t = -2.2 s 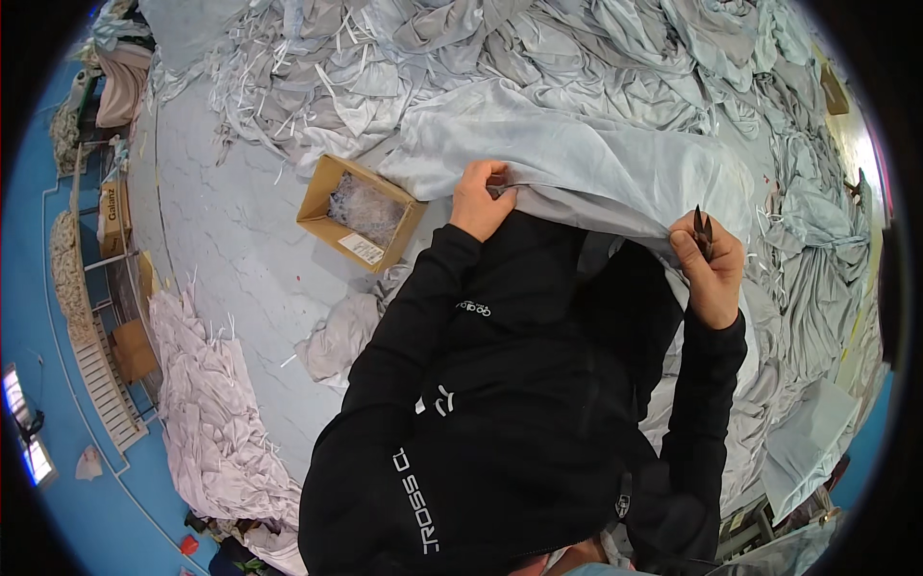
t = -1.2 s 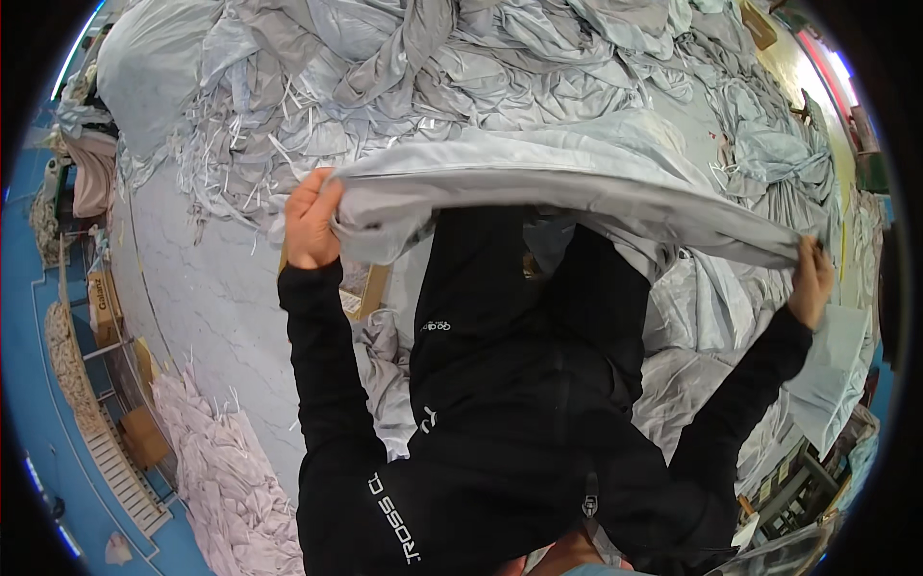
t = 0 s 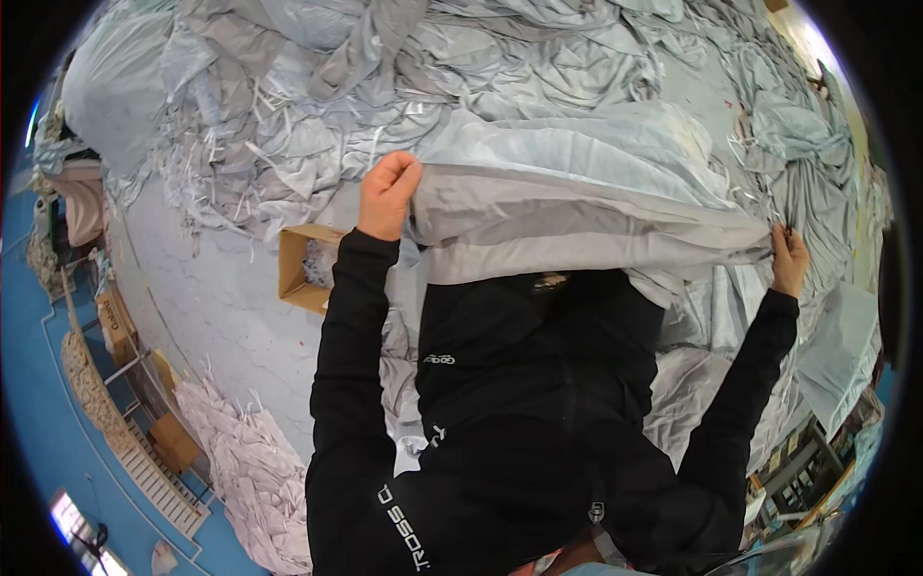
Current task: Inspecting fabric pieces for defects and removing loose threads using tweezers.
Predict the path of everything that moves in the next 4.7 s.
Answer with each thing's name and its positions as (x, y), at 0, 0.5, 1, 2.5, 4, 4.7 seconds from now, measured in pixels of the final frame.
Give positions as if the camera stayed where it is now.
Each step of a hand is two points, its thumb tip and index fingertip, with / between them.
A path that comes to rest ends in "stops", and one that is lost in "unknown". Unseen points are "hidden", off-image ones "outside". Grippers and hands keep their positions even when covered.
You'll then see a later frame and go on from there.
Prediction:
black thread snips: (789, 235) (796, 235) (642, 294) (663, 406) (813, 345) (778, 291)
grey and pale blue fabric piece: (577, 202) (548, 206) (657, 205) (702, 237) (565, 283) (557, 243)
left hand: (417, 169)/(418, 173) (398, 171)/(392, 181) (563, 243)/(565, 185) (544, 228)/(552, 194) (231, 238)/(227, 211) (229, 193)/(239, 181)
right hand: (777, 227)/(775, 224) (784, 224)/(786, 224) (611, 309)/(623, 297) (628, 433)/(635, 425) (793, 316)/(800, 305) (766, 272)/(767, 271)

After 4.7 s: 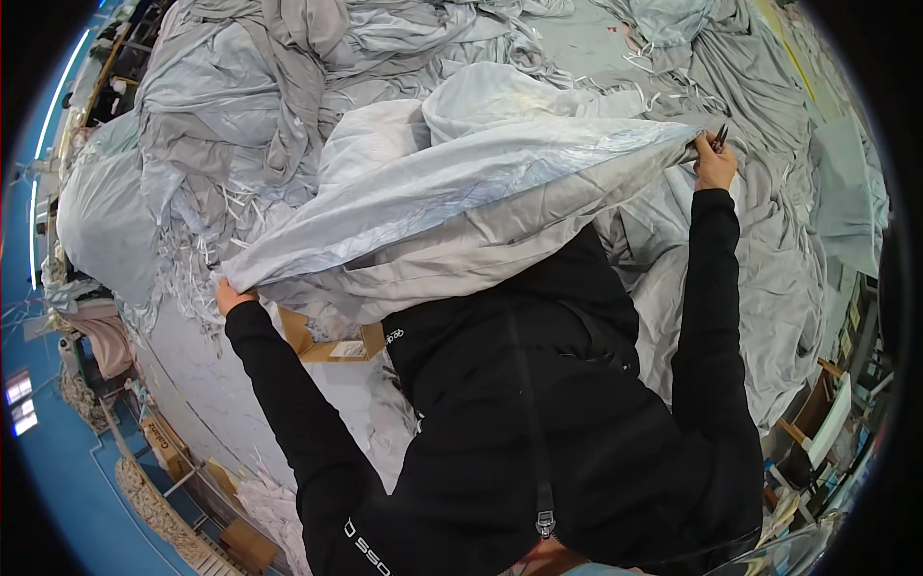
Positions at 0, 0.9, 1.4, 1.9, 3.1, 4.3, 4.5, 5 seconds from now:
black thread snips: (720, 140) (716, 139) (704, 123) (702, 116) (675, 117) (495, 39) (431, 140) hidden
grey and pale blue fabric piece: (469, 202) (488, 181) (487, 163) (487, 171) (453, 158) (253, 323) (355, 271) (337, 207)
left hand: (221, 272)/(227, 263) (424, 264)/(419, 267) (365, 200)/(366, 213) (362, 203)/(365, 210) (433, 224)/(417, 167) (229, 313)/(198, 286) (321, 329)/(292, 306) (395, 254)/(374, 225)
right hand: (696, 130)/(698, 130) (696, 129)/(698, 129) (686, 122)/(685, 118) (686, 115)/(685, 116) (656, 117)/(648, 111) (471, 38)/(461, 28) (401, 141)/(412, 126) (417, 146)/(420, 134)

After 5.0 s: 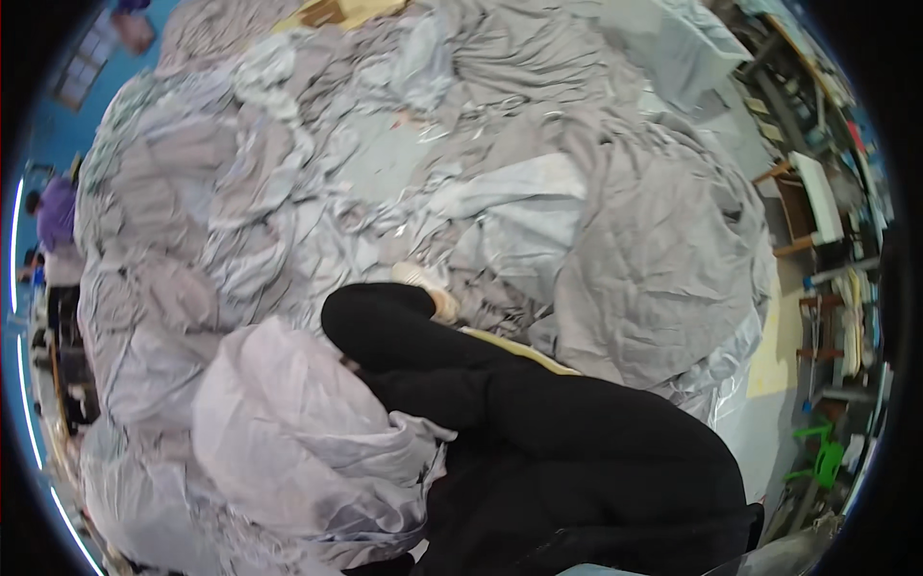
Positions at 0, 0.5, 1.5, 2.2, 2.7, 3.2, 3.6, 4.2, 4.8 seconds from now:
black thread snips: hidden hidden hidden (288, 280) (239, 248) (222, 244) (279, 315) hidden hidden
grey and pale blue fabric piece: (310, 432) (478, 146) (528, 175) stops
grey and pale blue fabric piece: hidden hidden hidden (236, 263) (236, 263) (220, 260) (216, 296) (285, 328) (316, 351)
left hand: (355, 463)/(330, 450) (501, 356)/(490, 310) (493, 391)/(487, 351) (301, 358)/(299, 351) (285, 376)/(283, 363) (283, 380)/(279, 364) (265, 356)/(274, 350) (263, 323)/(263, 328) (504, 458)/(490, 451)
right hand: (317, 372)/(315, 358) (549, 162)/(541, 147) (734, 79)/(728, 83) (282, 292)/(291, 300) (240, 263)/(233, 247) (223, 256)/(229, 254) (277, 331)/(285, 328) (509, 409)/(511, 402) (363, 243)/(363, 274)

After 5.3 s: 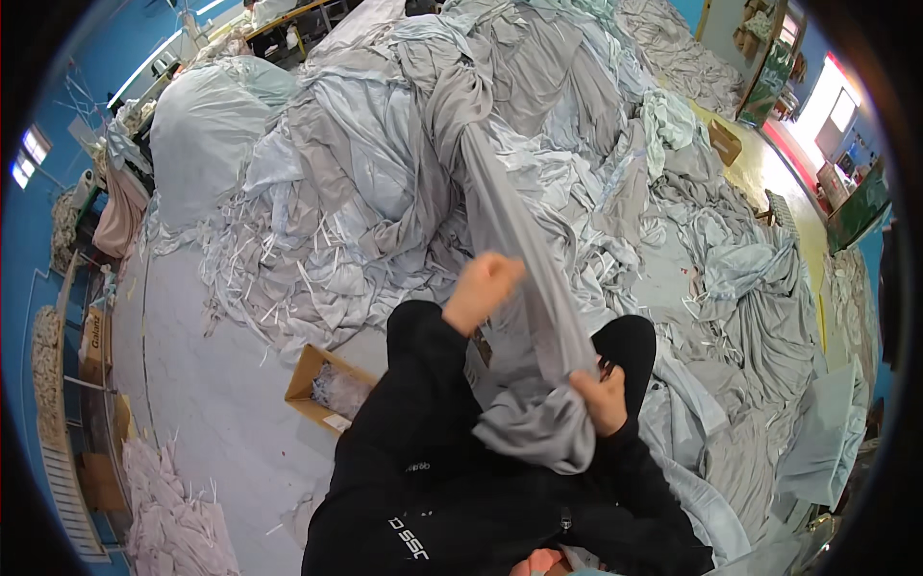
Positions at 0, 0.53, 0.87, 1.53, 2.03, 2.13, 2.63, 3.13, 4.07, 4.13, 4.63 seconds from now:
black thread snips: (606, 370) (625, 415) (683, 389) (815, 295) (816, 278) (811, 273) (606, 254) (607, 256) (592, 434) (634, 418) (626, 384)
grey and pale blue fabric piece: (534, 302) (545, 297) (641, 317) (573, 276) (612, 328) (608, 335) (541, 233) (439, 205) (563, 346) (563, 346) (548, 347)
left hand: (519, 266)/(511, 279) (503, 201)/(504, 196) (719, 371)/(715, 360) (271, 150)/(257, 142) (639, 386)/(651, 323) (676, 388)/(690, 330) (540, 42)/(538, 40) outside (455, 326)/(456, 317) (505, 367)/(507, 347) (539, 438)/(541, 403)
right hand: (573, 376)/(569, 361) (600, 428)/(600, 409) (687, 486)/(688, 482) (789, 301)/(789, 297) (795, 252)/(792, 256) (788, 243)/(785, 248) (568, 270)/(580, 266) (591, 253)/(597, 255) (583, 429)/(583, 416) (612, 415)/(614, 401) (612, 384)/(613, 370)

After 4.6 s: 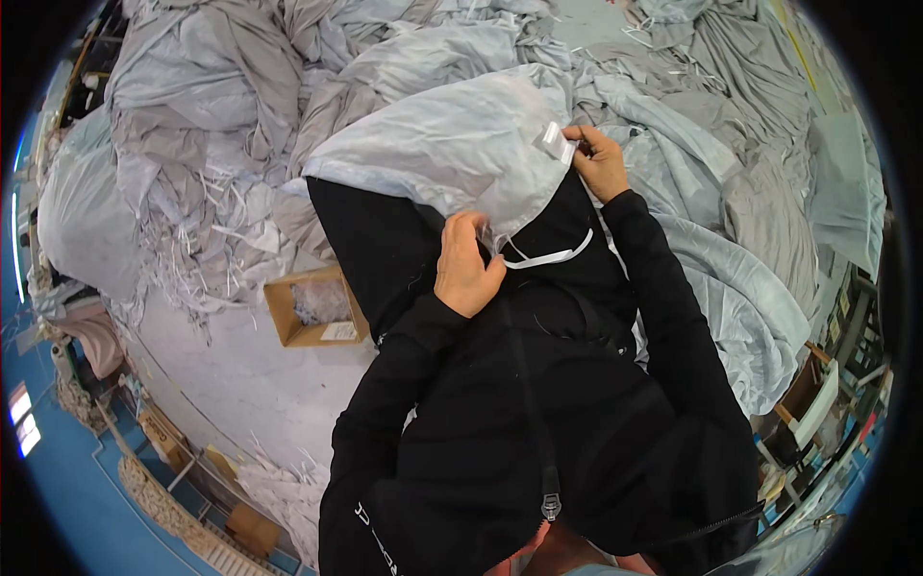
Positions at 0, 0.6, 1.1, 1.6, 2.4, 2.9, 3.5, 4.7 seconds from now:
black thread snips: (587, 144) (597, 118) (596, 95) (630, 140) (563, 87) (711, 54) hidden (645, 91)
grey and pale blue fabric piece: (454, 144) (447, 129) (375, 139) (443, 147) (411, 140) (427, 85) (428, 154) (444, 129)
left hand: (502, 257)/(481, 214) (477, 190)/(490, 166) (100, 366)/(88, 345) (268, 248)/(261, 240) (186, 255)/(158, 271) (99, 384)/(100, 377) (138, 343)/(137, 344) (604, 110)/(586, 123)
right hand: (568, 150)/(561, 133) (574, 121)/(573, 114) (585, 100)/(585, 87) (610, 152)/(613, 141) (548, 86)/(557, 76) (703, 35)/(709, 31) (633, 62)/(637, 66) (616, 92)/(620, 102)

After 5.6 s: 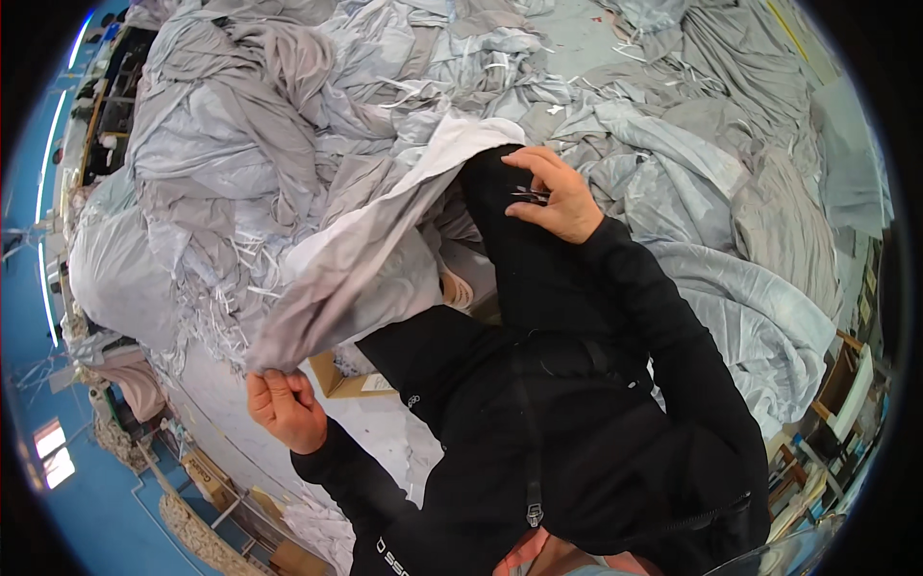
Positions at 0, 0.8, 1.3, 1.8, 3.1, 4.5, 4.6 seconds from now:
black thread snips: (531, 196) (422, 288) hidden hidden (446, 208) hidden hidden
grey and pale blue fabric piece: (375, 252) (378, 273) (417, 224) (444, 190) (394, 239) (459, 210) (469, 212)
left hand: (264, 368)/(275, 362) (269, 403)/(280, 401) (314, 383)/(293, 382) (359, 308)/(352, 297) (328, 299)/(333, 302) (366, 326)/(358, 320) (385, 319)/(379, 316)
right hand: (516, 201)/(509, 158) (405, 300)/(410, 298) outside unknown

